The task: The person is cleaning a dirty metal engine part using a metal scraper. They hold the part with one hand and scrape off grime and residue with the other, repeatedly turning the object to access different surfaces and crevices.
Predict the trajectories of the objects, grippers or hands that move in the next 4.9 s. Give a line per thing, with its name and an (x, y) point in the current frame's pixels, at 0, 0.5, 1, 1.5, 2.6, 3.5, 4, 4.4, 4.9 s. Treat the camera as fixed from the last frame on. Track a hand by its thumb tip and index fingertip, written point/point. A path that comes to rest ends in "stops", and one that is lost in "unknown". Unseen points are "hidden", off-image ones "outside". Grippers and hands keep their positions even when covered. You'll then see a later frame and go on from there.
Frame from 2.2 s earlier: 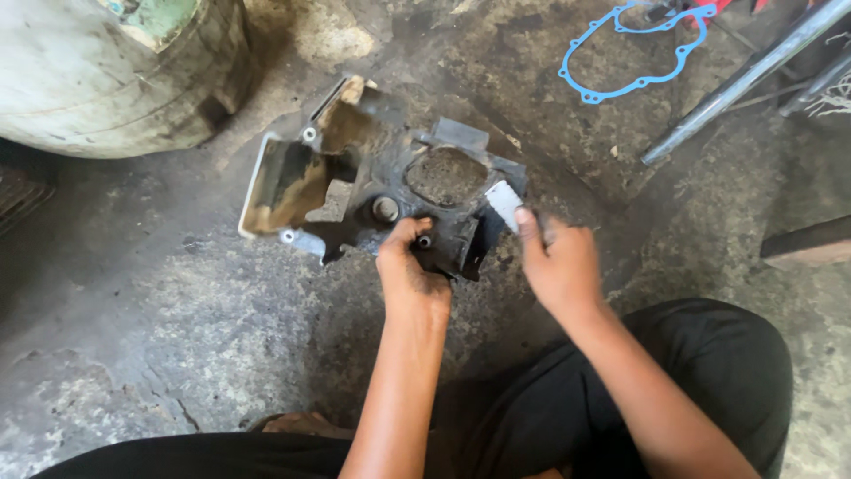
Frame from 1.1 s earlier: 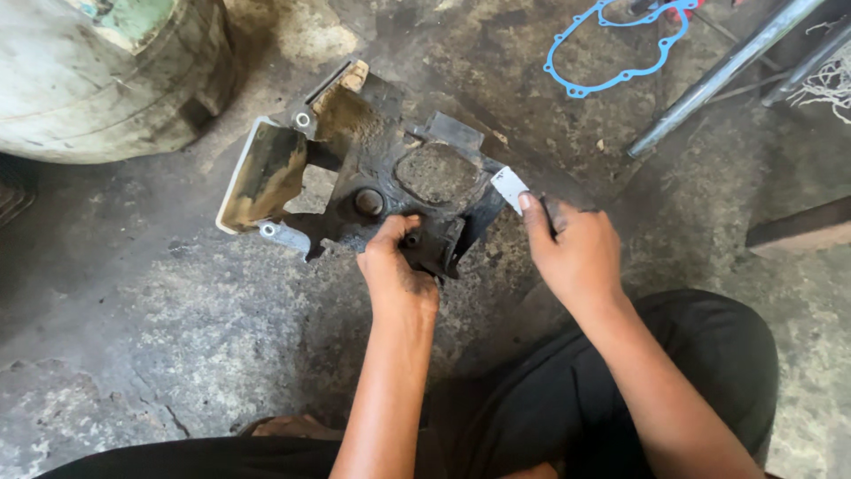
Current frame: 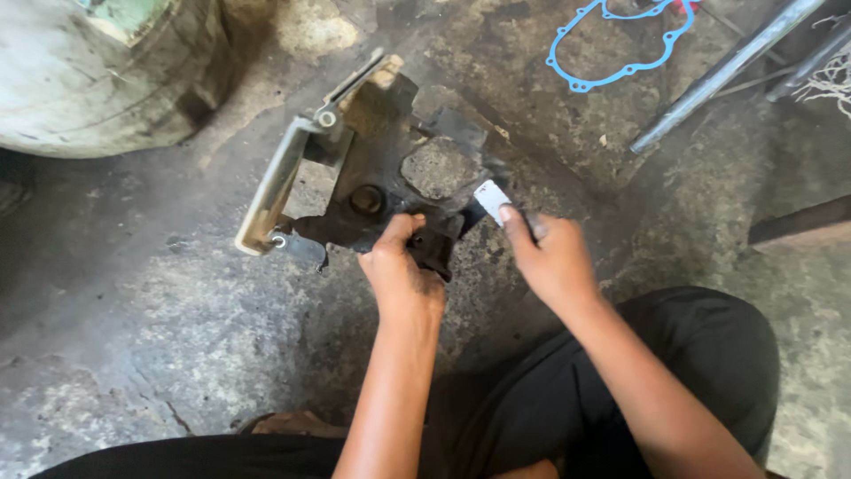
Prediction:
dirty dark engine cover: (371, 166) (364, 165) (351, 167) (362, 159) (378, 180) (384, 169) (335, 147) (336, 151) (344, 161)
flat metal scraper blade: (503, 210) (580, 169) (540, 203) (476, 202) hidden hidden (558, 186) (543, 194) (500, 210)
left hand: (414, 219)/(403, 207) (408, 216)/(406, 212) (395, 212)/(395, 208) (404, 211)/(400, 208) (411, 217)/(392, 202) (410, 224)/(399, 215) (375, 202)/(373, 202) (386, 208)/(365, 186) (386, 207)/(384, 204)
right hand: (505, 213)/(519, 244) (572, 174)/(570, 211) (548, 201)/(556, 207) (471, 221)/(488, 225) (497, 236)/(505, 222) (497, 259)/(506, 247) (557, 201)/(554, 213) (542, 208)/(541, 220) (505, 227)/(511, 231)

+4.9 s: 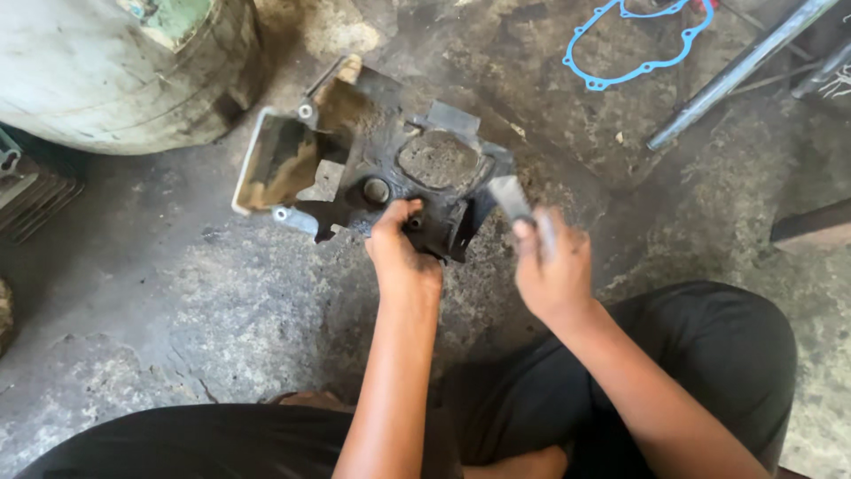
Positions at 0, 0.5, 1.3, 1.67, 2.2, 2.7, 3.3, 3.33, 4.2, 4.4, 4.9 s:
dirty dark engine cover: (372, 160) (382, 148) (376, 168) (458, 173) (359, 153) (391, 175) (414, 200) (414, 201) (420, 197) (421, 198) (418, 206)
flat metal scraper blade: (516, 208) (620, 198) (608, 180) (548, 223) (579, 210) (556, 214) (514, 227) (514, 227) (472, 284) (469, 281) (455, 282)
left hand: (409, 203)/(407, 200) (422, 210)/(408, 186) (415, 202)/(413, 197) (420, 221)/(404, 212) (370, 206)/(370, 195) (393, 218)/(395, 212) (411, 230)/(407, 229) (411, 230)/(407, 228) (415, 209)/(385, 238) (423, 222)/(386, 248) (420, 248)/(404, 243)
right hand: (520, 223)/(526, 227) (580, 213)/(575, 222) (609, 193)/(596, 192) (543, 226)/(556, 225) (580, 224)/(575, 230) (558, 226)/(551, 234) (520, 240)/(524, 242) (519, 239)/(524, 241) (490, 281)/(473, 256) (472, 292)/(481, 269) (463, 300)/(456, 269)

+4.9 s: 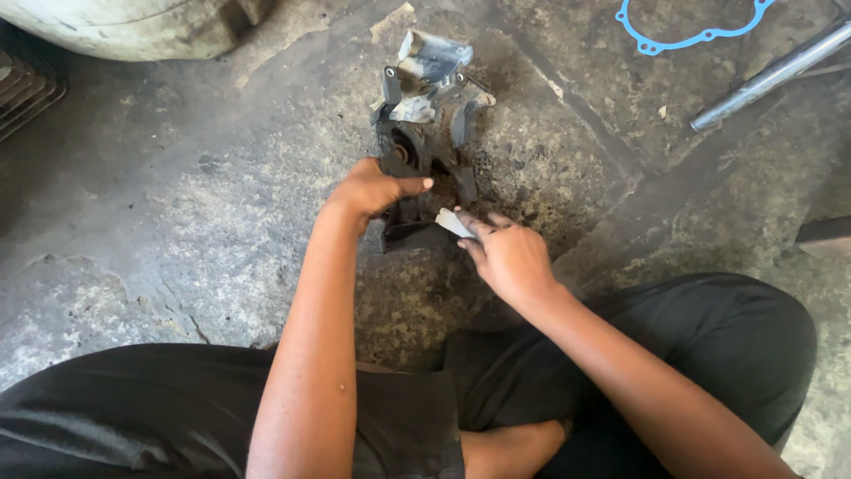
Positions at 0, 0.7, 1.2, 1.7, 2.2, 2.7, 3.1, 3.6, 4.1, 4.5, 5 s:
dirty dark engine cover: (428, 144) (427, 142) (432, 136) (427, 137) (428, 140) (426, 140) (432, 139) (427, 135) (405, 144) (415, 144) (411, 145)
flat metal scraper blade: (459, 226) (452, 219) (454, 209) (483, 207) (451, 206) (468, 210) (462, 216) (461, 214) (470, 201) (475, 205) (485, 179)
right hand: (465, 244)/(461, 213) (463, 240)/(460, 209) (466, 229)/(465, 196) (491, 221)/(500, 207) (468, 216)/(472, 209) (479, 213)/(492, 217) (468, 219)/(476, 224) (465, 219)/(473, 227) (476, 208)/(488, 215) (478, 211)/(488, 222) (489, 189)/(491, 193)

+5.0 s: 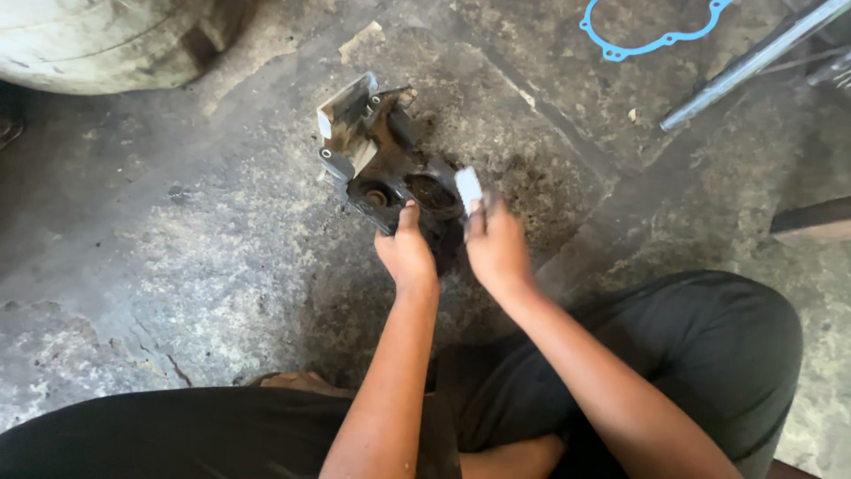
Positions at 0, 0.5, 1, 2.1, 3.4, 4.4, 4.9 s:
flat metal scraper blade: (471, 194) (455, 234) (470, 228) (471, 225) (483, 208) (452, 224) (449, 227)
left hand: (410, 204)/(406, 199) (413, 205)/(408, 202) (412, 204)/(408, 201) (420, 212)/(424, 216) (408, 210)/(413, 210) (399, 202)/(415, 217) (397, 202)/(415, 208)
right hand: (476, 205)/(478, 208) (453, 248)/(449, 212) (476, 238)/(470, 218) (471, 235)/(474, 225) (480, 214)/(483, 206) (454, 234)/(454, 226) (458, 232)/(456, 221)

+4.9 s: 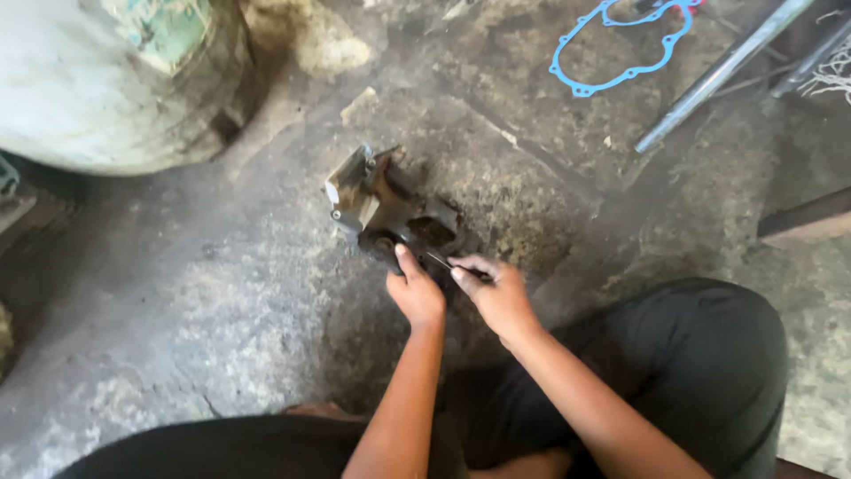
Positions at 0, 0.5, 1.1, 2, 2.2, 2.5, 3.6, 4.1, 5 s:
flat metal scraper blade: (451, 265) (458, 255) (481, 241) (479, 247) (477, 244) (466, 248) (465, 255) (466, 247) (464, 245)
left hand: (401, 246)/(420, 249) (401, 248)/(423, 255) (404, 247)/(423, 260) (401, 248)/(416, 252) (402, 247)/(419, 258) (397, 245)/(415, 265) (425, 245)/(419, 249) stops
right hand: (460, 268)/(457, 258) (466, 260)/(469, 253) (495, 249)/(507, 262) (481, 250)/(503, 270) (477, 250)/(497, 266) (472, 253)/(489, 253) (467, 254)/(477, 248) (461, 257)/(470, 249) (471, 245)/(478, 239)

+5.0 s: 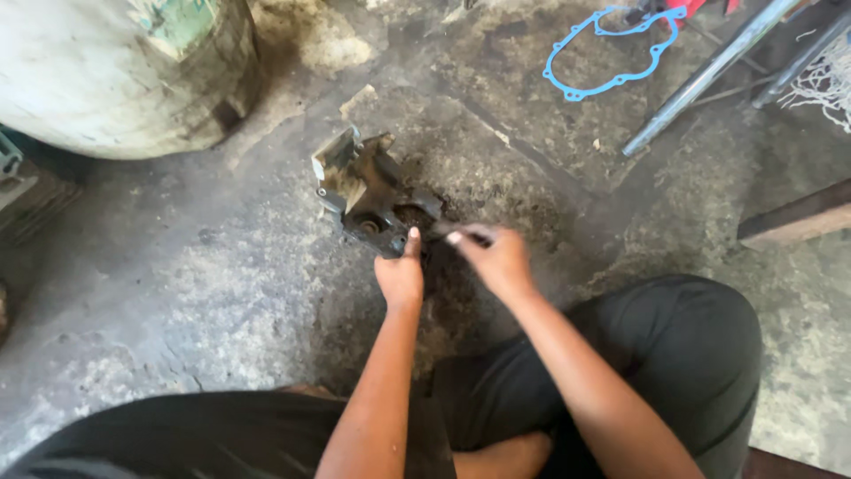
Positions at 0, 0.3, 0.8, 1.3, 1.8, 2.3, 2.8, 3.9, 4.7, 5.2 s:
right hand: (463, 231)/(470, 226) (464, 240)/(474, 232) (456, 246)/(461, 235) (456, 242)/(460, 234) (455, 240)/(463, 237) (455, 248)/(457, 243) (449, 244)/(449, 237) (464, 234)/(466, 224) (461, 224)/(458, 220) (455, 231)/(455, 228)

